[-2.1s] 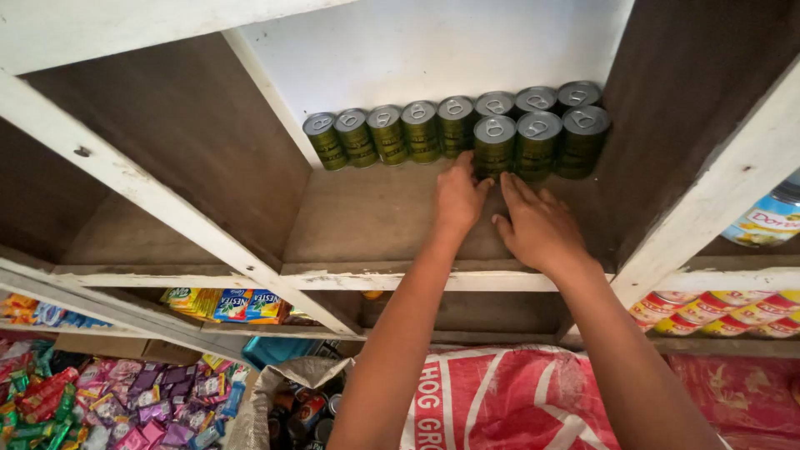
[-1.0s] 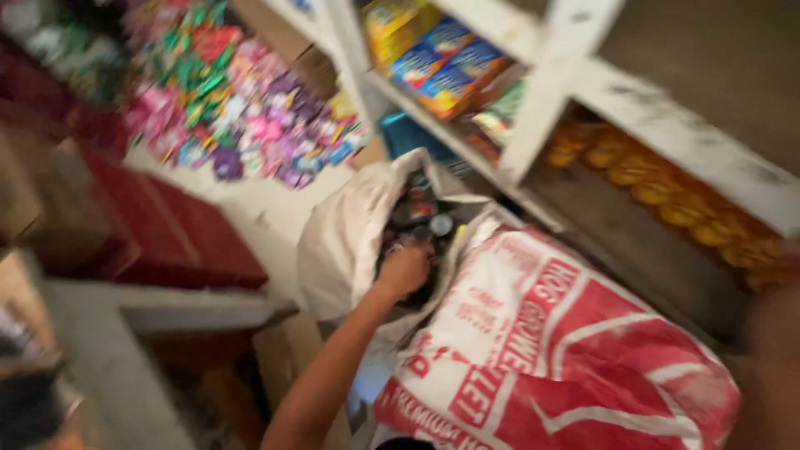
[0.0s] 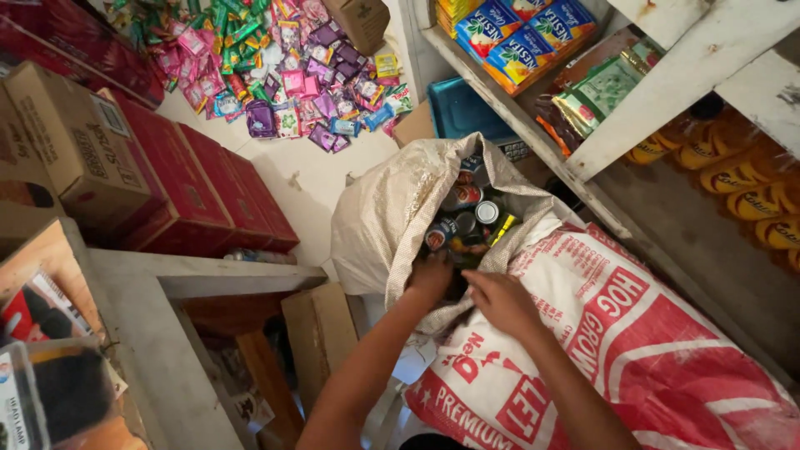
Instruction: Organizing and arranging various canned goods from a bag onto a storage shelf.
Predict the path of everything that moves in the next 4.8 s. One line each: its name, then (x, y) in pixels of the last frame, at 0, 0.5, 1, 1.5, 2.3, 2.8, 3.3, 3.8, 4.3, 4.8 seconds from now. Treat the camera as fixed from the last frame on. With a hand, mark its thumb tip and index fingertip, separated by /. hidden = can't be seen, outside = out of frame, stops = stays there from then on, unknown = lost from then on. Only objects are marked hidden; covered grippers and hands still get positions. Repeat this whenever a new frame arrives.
green can of peas: hidden (506, 282) (537, 306) (577, 332) (639, 362) (666, 369) (641, 346) (631, 345) (760, 414) outside
left hand: (441, 273)/(446, 260) (511, 301)/(500, 264) (536, 322)/(525, 276) (565, 339)/(559, 295) (610, 369)/(609, 322) (623, 375)/(611, 318) (567, 281)/(617, 296) (550, 269)/(618, 290) (670, 329)/(708, 341) outside
right hand: (476, 292)/(466, 276) (485, 278)/(485, 251) (520, 316)/(520, 269) (550, 320)/(546, 271) (627, 342)/(605, 284) (604, 390)/(659, 291) (568, 369)/(606, 311) (594, 376)/(611, 326) outside/(720, 330) outside

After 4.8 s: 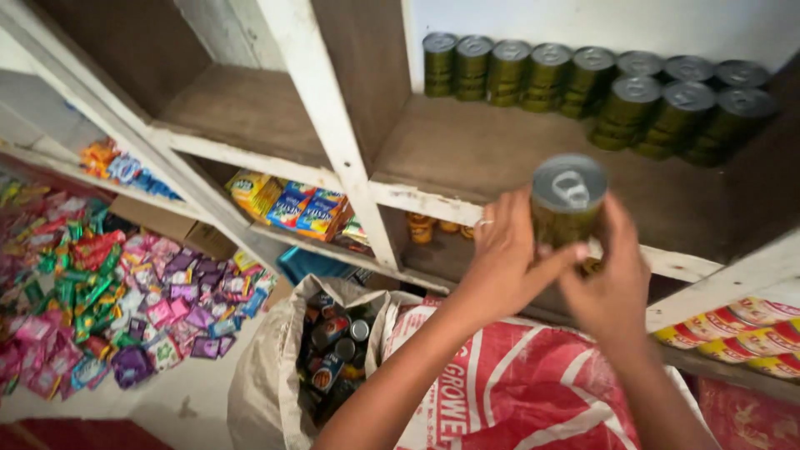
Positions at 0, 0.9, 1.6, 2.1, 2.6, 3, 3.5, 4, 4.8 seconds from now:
green can of peas: (566, 204) (582, 113) (586, 104) (570, 115) stops
left hand: (578, 252)/(535, 182) (578, 153)/(556, 118) (575, 148)/(555, 119) (554, 168)/(538, 162) (362, 385)/(353, 359) (348, 401)/(344, 388) (308, 379)/(305, 370) (299, 389)/(299, 384) (392, 399)/(375, 368)
right hand: (555, 258)/(597, 195) (573, 182)/(590, 144) (568, 181)/(585, 145) (566, 173)/(572, 154) (465, 271)/(461, 273) (361, 409)/(353, 402) (376, 406)/(370, 400) (374, 402)/(369, 396) (372, 393)/(374, 366)

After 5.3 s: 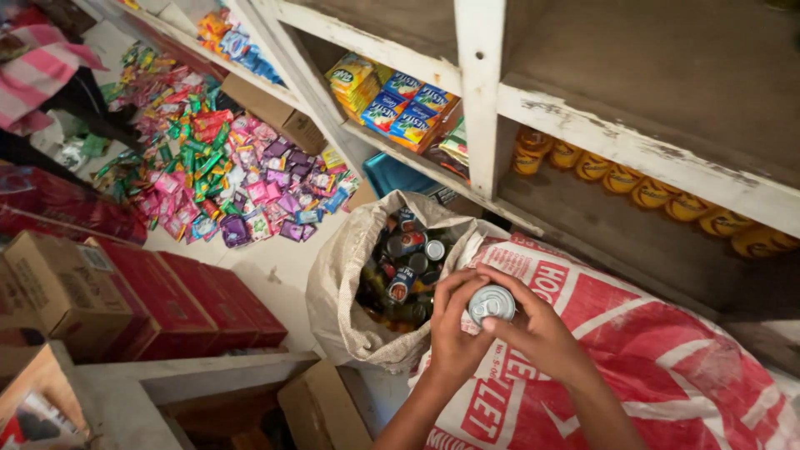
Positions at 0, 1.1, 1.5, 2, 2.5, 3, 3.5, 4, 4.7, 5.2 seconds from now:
green can of peas: (490, 306) (520, 312) (533, 308) (543, 302) (652, 218) (763, 17) outside outside hidden hidden
left hand: (500, 318)/(488, 280) (492, 287)/(534, 287) (511, 289)/(538, 280) (511, 283)/(535, 253) (689, 258)/(649, 188) (760, 63)/(742, 1) (747, 49)/outside (751, 38)/outside (557, 138)/(560, 94) (447, 327)/(447, 314)
right hand: (489, 323)/(482, 271) (552, 314)/(533, 294) (534, 339)/(551, 302) (564, 314)/(556, 276) (703, 241)/(690, 196) (746, 113)/(765, 60) (744, 105)/(758, 51) (738, 101)/(765, 49) outside (435, 274)/(427, 270)

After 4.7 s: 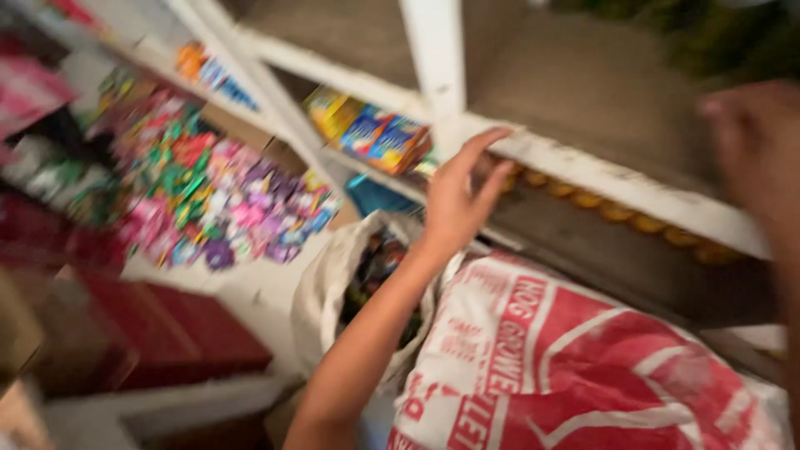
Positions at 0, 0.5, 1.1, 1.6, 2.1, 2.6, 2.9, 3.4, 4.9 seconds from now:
green can of peas: hidden hidden hidden hidden (417, 320) (424, 326) (437, 328) (425, 307) (467, 330)
left hand: (506, 172)/(504, 133) (426, 351)/(426, 336) (368, 284)/(367, 285) (373, 293)/(375, 291) (434, 332)/(417, 302) (437, 338)/(421, 308) (446, 341)/(434, 306) (433, 317)/(407, 282) (432, 319)/(460, 283)
right hand: (716, 109)/(717, 104) (407, 301)/(400, 297) (420, 335)/(410, 320) (413, 333)/(407, 315) (406, 320)/(406, 305) (422, 336)/(418, 304) (443, 310)/(430, 301) (452, 342)/(450, 289) (491, 336)/(482, 311)

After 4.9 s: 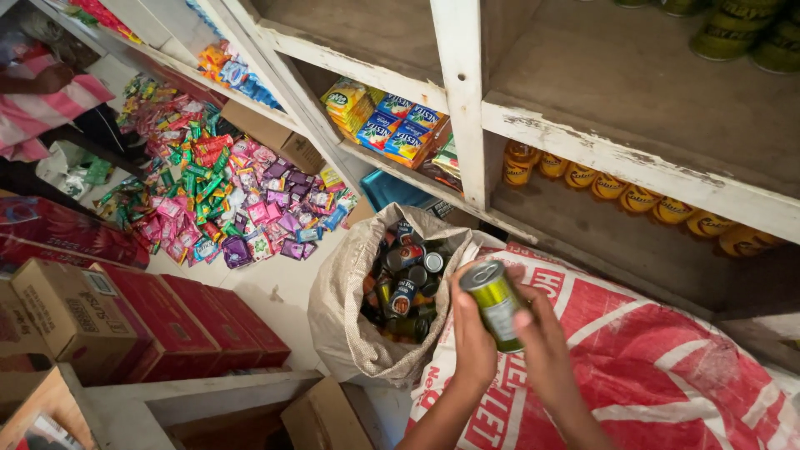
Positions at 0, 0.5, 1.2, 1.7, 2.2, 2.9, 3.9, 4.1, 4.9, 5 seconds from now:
green can of peas: (495, 305) (558, 289) (677, 42) (688, 0) outside (684, 8) stops
left hand: (463, 291)/(488, 259) (572, 311)/(555, 235) (668, 100)/(638, 36) (668, 57)/(651, 10) (669, 40)/outside (656, 50)/outside (405, 306)/(408, 309) (408, 303)/(410, 306) (447, 334)/(429, 303) (453, 340)/(436, 305)
right hand: (519, 312)/(508, 291) (597, 283)/(574, 282) (660, 102)/(704, 41) (658, 102)/(693, 42) (648, 101)/(675, 47) (666, 80)/(688, 33) (406, 355)/(392, 332) (411, 343)/(401, 321) (419, 323)/(420, 299) (432, 308)/(426, 298)

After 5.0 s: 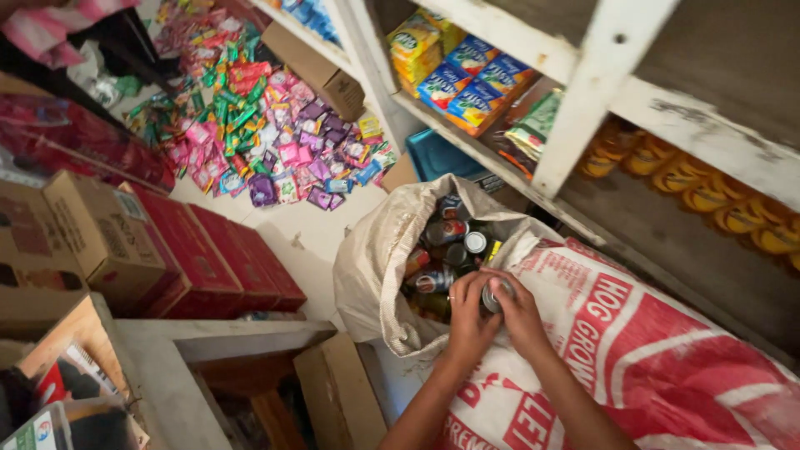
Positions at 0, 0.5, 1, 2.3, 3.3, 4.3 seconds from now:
green can of peas: (496, 295) (558, 308) (581, 311) (625, 305) (691, 243) outside
left hand: (502, 315)/(493, 277) (553, 328)/(555, 283) (591, 327)/(580, 274) (588, 277)/(610, 267) (653, 227)/(676, 196) (765, 35)/outside
right hand: (490, 280)/(482, 268) (535, 312)/(537, 272) (596, 333)/(588, 266) (607, 346)/(622, 300) (668, 313)/(724, 231) (776, 61)/outside

